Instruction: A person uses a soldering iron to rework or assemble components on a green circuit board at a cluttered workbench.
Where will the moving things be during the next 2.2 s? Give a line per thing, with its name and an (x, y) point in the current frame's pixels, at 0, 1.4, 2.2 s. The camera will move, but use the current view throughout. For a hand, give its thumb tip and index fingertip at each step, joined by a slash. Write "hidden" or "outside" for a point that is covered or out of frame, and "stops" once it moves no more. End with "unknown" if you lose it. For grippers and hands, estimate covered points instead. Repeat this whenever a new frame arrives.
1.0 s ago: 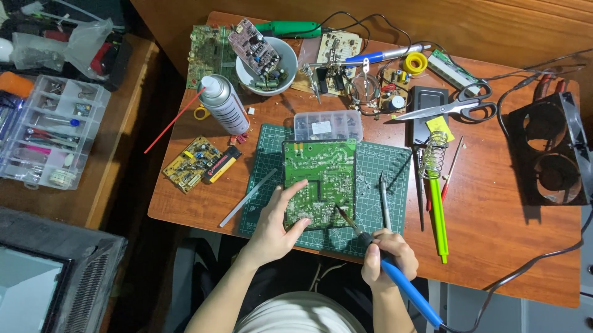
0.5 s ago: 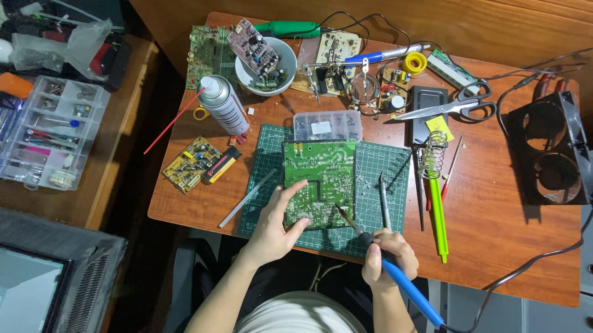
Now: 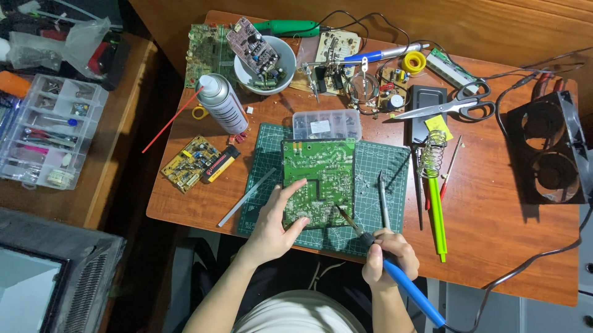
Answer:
right hand: (377, 246)/(380, 247) (365, 243)/(368, 247) (372, 244)/(372, 246)

